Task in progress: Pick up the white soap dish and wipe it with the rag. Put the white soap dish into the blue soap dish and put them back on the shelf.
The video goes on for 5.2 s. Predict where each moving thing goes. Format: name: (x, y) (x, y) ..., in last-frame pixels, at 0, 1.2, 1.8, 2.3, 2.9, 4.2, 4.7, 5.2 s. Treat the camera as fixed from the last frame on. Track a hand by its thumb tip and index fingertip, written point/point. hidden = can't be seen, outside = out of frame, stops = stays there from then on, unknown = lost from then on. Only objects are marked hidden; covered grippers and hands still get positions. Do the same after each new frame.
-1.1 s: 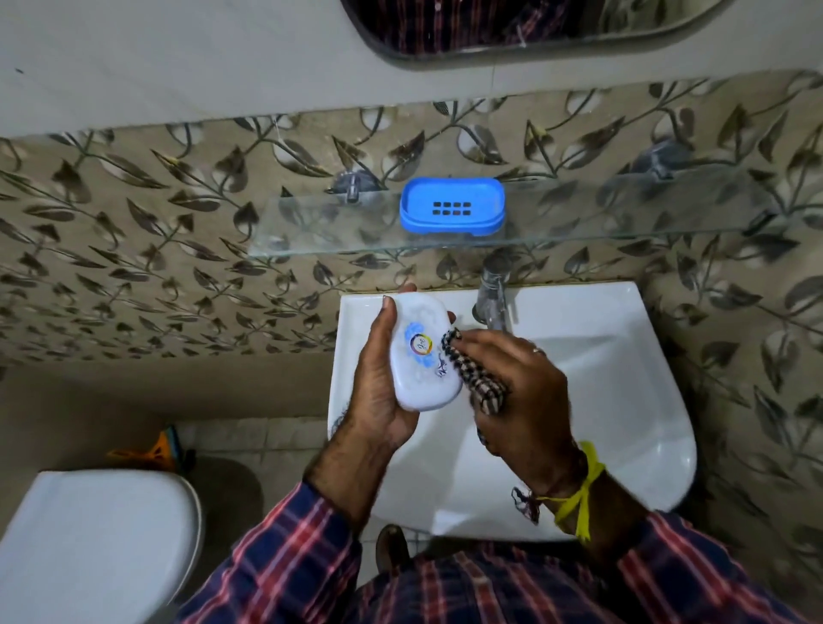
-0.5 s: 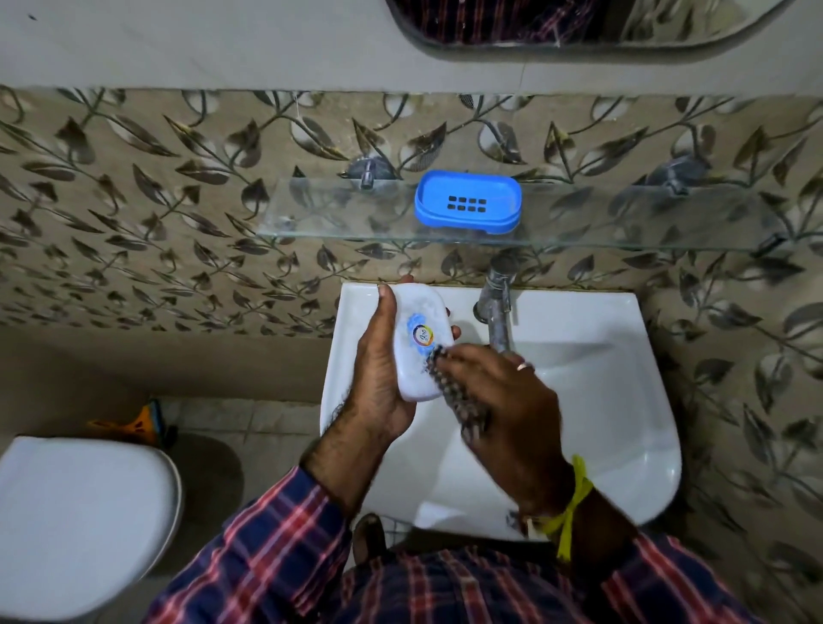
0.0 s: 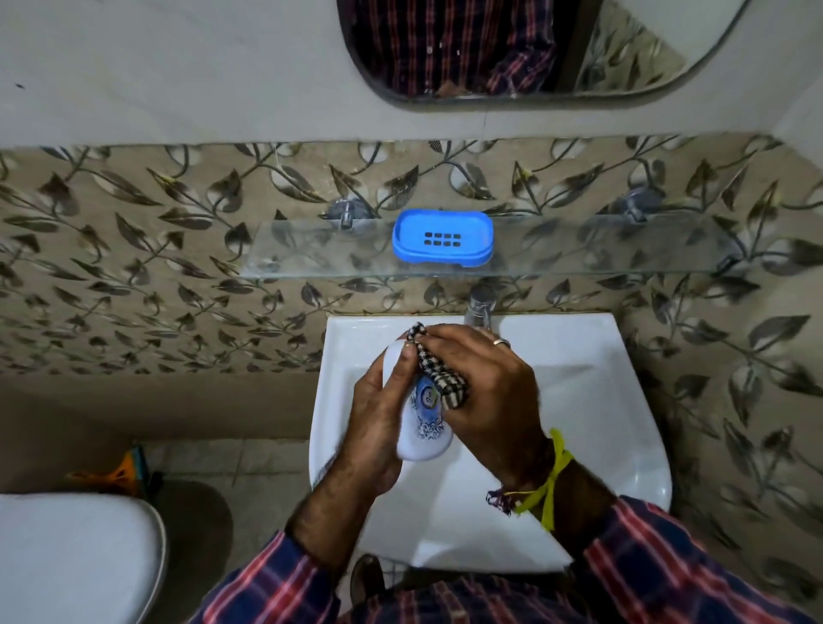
white soap dish: (422, 407) (382, 412) (290, 396) (388, 383) (414, 371) (432, 358) stops
black-and-white checkered rag: (440, 371) (463, 403) (360, 326) (388, 332) stops
blue slotted soap dish: (442, 238) (442, 238) (442, 238) (442, 238) (441, 237) (462, 355) (450, 360) (448, 362)
left hand: (415, 352)/(428, 339) (380, 390)/(364, 368) (265, 370)/(265, 370) (357, 373)/(364, 356) (386, 321)/(422, 330) (454, 334)/(422, 304) (442, 327)/(421, 300) (438, 324)/(430, 307)
right hand: (447, 379)/(425, 339) (463, 389)/(467, 382) (406, 339)/(420, 346) (461, 349)/(467, 330) (484, 242)/(489, 218) (451, 356)/(469, 370) (452, 360)/(448, 344) (450, 358)/(444, 323)

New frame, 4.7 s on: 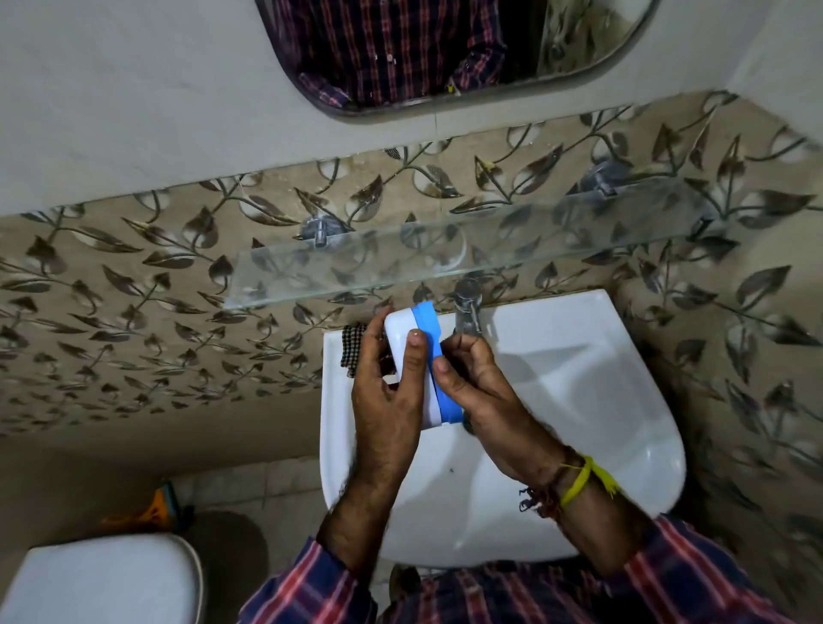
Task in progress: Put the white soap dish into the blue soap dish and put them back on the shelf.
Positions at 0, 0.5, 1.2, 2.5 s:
white soap dish: (411, 363) (416, 366) (419, 354) (441, 222)
blue slotted soap dish: (438, 360) (436, 363) (445, 345) (448, 257)
left hand: (415, 332)/(397, 308) (412, 329)/(407, 313) (391, 322)/(395, 297) (414, 217)/(397, 231)
right hand: (433, 362)/(430, 346) (430, 360)/(422, 326) (414, 380)/(415, 325) (466, 192)/(492, 211)

